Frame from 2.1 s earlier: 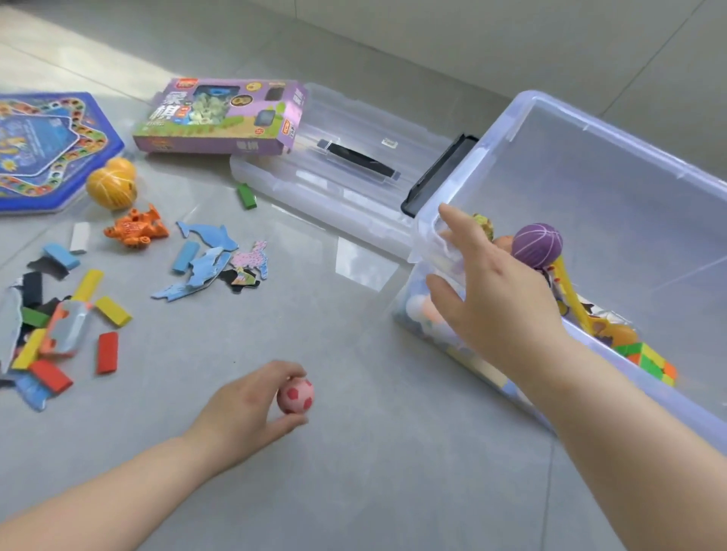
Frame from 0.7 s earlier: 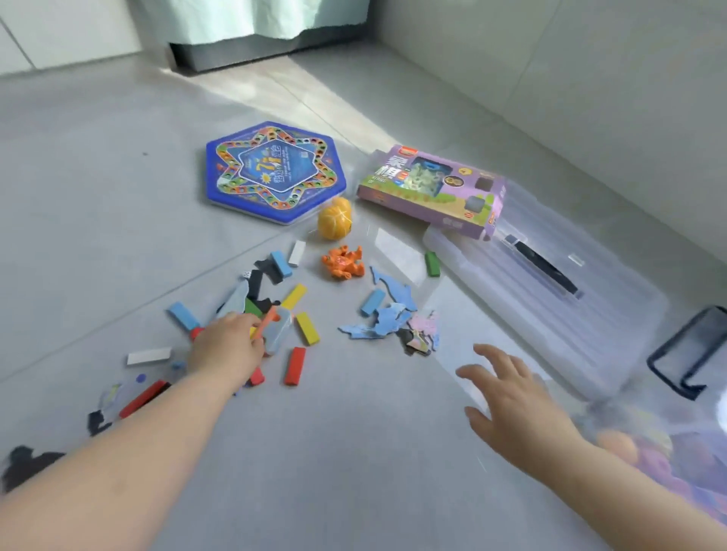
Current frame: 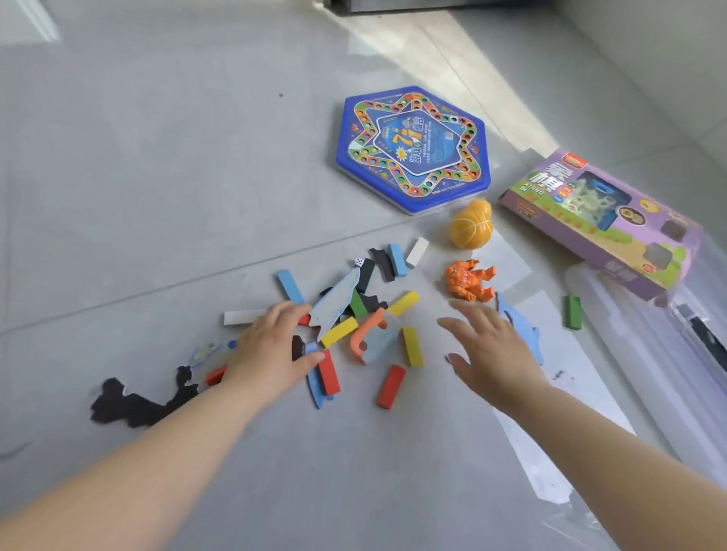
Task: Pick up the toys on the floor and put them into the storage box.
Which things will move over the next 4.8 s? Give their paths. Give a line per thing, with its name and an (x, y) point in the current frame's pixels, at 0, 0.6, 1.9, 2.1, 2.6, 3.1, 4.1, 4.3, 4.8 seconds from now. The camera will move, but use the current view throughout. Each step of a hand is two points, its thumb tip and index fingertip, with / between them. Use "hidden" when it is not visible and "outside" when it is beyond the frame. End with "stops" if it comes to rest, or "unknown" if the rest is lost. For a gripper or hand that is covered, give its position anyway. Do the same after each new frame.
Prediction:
grey and orange toy with flat pieces: (374, 336) (389, 315) (312, 368) (301, 371) (298, 389) (314, 380) outside hidden hidden
red block with small white ball: (216, 375) (216, 375) (216, 375) (228, 368) (230, 377) (243, 388) (454, 342) (601, 394) outside
left hand: (321, 345)/(308, 298) (279, 354)/(273, 311) (232, 394)/(200, 343) (245, 396)/(213, 363) (237, 384)/(206, 391) (232, 386)/(231, 378) (475, 349)/(483, 351) (635, 406)/(656, 412) outside
right hand: (459, 400)/(445, 346) (392, 330)/(399, 304) (297, 385)/(329, 354) (302, 375)/(322, 346) (315, 390)/(313, 356) (329, 390)/(336, 357) outside outside outside

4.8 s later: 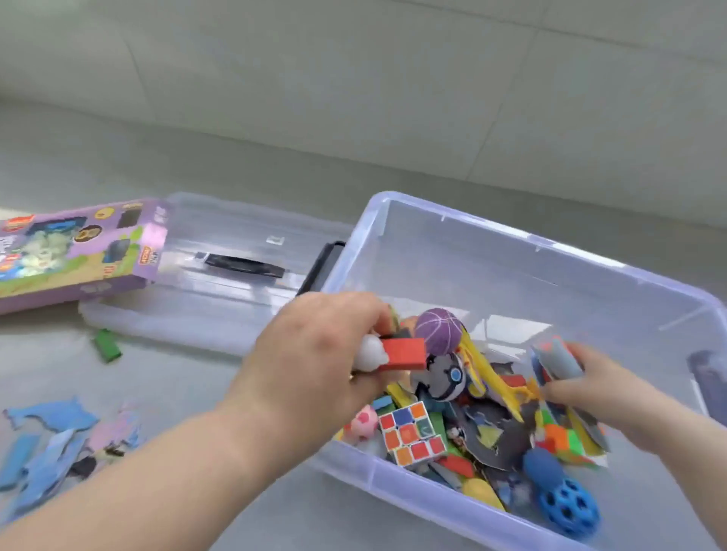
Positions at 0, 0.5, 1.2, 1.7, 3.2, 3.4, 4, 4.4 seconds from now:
grey and orange toy with flat pieces: (559, 369) (505, 471) stops
left hand: (406, 364)/(389, 335) (433, 347)/(425, 302) outside outside outside outside outside outside
right hand: (537, 401)/(533, 368) (533, 383)/(516, 342) outside outside outside outside outside outside

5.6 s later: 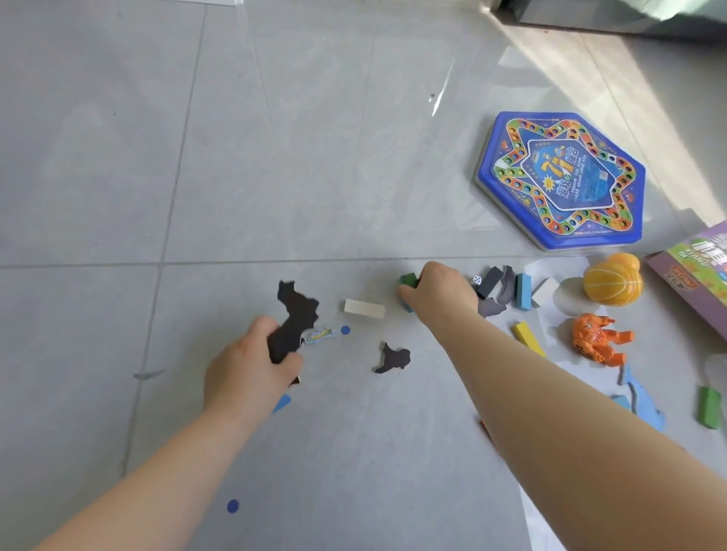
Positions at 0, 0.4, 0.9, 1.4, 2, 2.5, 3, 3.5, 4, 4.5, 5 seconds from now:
black-backed animal puzzle piece: (292, 320) (377, 283) (416, 295) hidden hidden hidden hidden hidden hidden hidden hidden
black wooden block: hidden (430, 301) (612, 393) hidden hidden hidden hidden hidden hidden hidden hidden
green wooden block: (409, 281) (422, 296) (631, 389) hidden hidden hidden hidden hidden hidden hidden hidden
blue wooden block: (407, 302) (472, 330) (581, 377) hidden outside hidden hidden hidden hidden hidden hidden
bunch of red and yellow blocks: (502, 437) (502, 437) (502, 437) (502, 437) (502, 437) (502, 437) (502, 437) (502, 437) (495, 439) (522, 390) (519, 343)
small colorful fish puzzle piece: (319, 334) hidden hidden hidden hidden hidden hidden (333, 341) (357, 357) (405, 361) (385, 344)
left hand: (290, 345)/(282, 341) (358, 296)/(361, 283) (405, 304)/(390, 307) unknown
right hand: (411, 288)/(425, 297) (419, 312)/(435, 317) (574, 382)/(603, 399) unknown

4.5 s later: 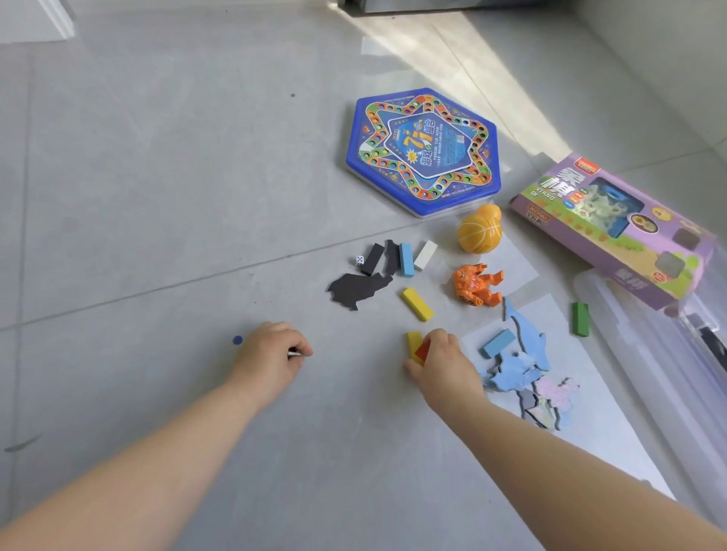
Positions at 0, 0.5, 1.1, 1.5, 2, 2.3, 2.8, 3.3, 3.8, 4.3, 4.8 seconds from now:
bunch of red and yellow blocks: (420, 349) (411, 308) (409, 340) (553, 380) (572, 397) (547, 394) (543, 392) (544, 410) (577, 412) (516, 417) (530, 423)
small colorful fish puzzle piece: (294, 353) (275, 343) (276, 347) (274, 352) (450, 355) (452, 348) (459, 366) (467, 386) (441, 369) (446, 401) (401, 373)
left hand: (296, 351)/(312, 349) (282, 355)/(276, 317) (283, 357)/(274, 347) (278, 357)/(271, 354) (446, 343)/(461, 350) (439, 338)/(450, 350) (488, 390)/(472, 352) (467, 381)/(472, 379) (441, 371)/(444, 367) (452, 396)/(445, 381) (405, 384)/(399, 380)
right hand: (410, 354)/(424, 341) (407, 316)/(420, 307) (400, 348)/(416, 348) (532, 382)/(544, 388) (543, 395)/(567, 396) (534, 404)/(553, 389) (535, 409)/(555, 385) (533, 425)/(557, 405) (554, 425)/(581, 430) (517, 419)/(540, 419) (518, 429)/(538, 424)

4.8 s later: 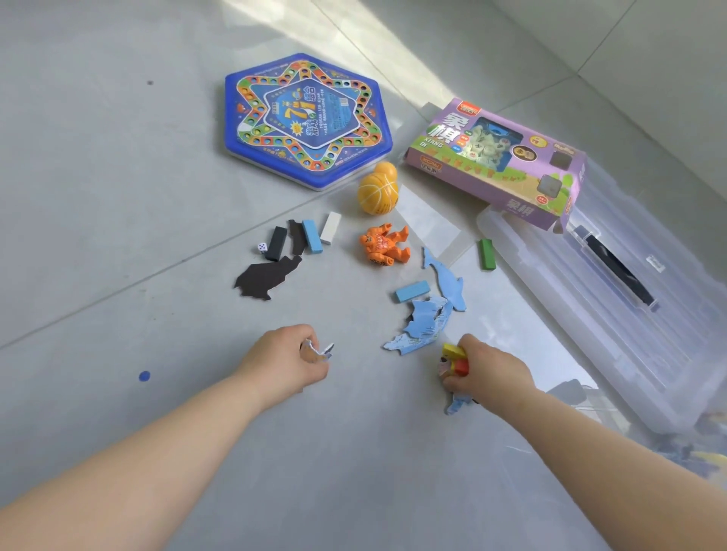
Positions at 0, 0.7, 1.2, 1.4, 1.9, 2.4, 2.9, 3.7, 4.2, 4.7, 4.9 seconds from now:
bunch of red and yellow blocks: (456, 360) outside outside outside hidden hidden hidden hidden hidden hidden hidden
small colorful fish puzzle piece: (319, 349) (519, 342) outside hidden hidden hidden hidden hidden hidden hidden hidden
blue sea animal puzzle pieces: (425, 317) (425, 317) (425, 317) (425, 317) (425, 317) (425, 317) (428, 314) (402, 339) (400, 332) (397, 320) (397, 330)
black-backed whale puzzle piece: (265, 277) (265, 277) (265, 277) (265, 277) (265, 277) (265, 277) (282, 271) (271, 270) (284, 278) (258, 250) (288, 275)
left hand: (327, 358)/(316, 357) (534, 355)/(545, 348) outside outside (607, 309)/(577, 350) (239, 293)/(246, 283) (283, 283)/(257, 246) (285, 272)/(279, 286) (282, 293)/(276, 294) (269, 252)/(252, 268) (285, 287)/(279, 284)
right hand: (445, 369)/(461, 359) outside outside outside outside (456, 357)/(447, 341) (430, 274)/(450, 255) (431, 401)/(429, 366) (397, 345)/(386, 282) (389, 326)/(411, 314) (398, 348)/(404, 331)

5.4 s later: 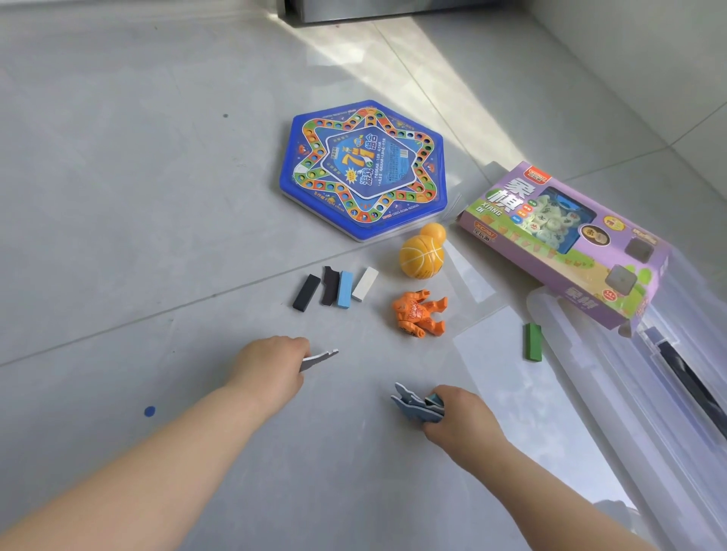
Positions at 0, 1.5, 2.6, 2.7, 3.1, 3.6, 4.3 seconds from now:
blue sea animal puzzle pieces: (417, 404) (499, 377) hidden hidden hidden hidden hidden
black-backed whale puzzle piece: (318, 359) (299, 315) hidden hidden hidden hidden hidden
black wooden block: (306, 292) (306, 332) hidden hidden hidden hidden hidden
orange action figure: (419, 314) (419, 314) (419, 314) (419, 314) (419, 314) (419, 314) (403, 317)
left hand: (295, 355)/(299, 352) (300, 332)/(296, 312) unknown
right hand: (425, 410)/(430, 413) (504, 394)/(503, 383) unknown

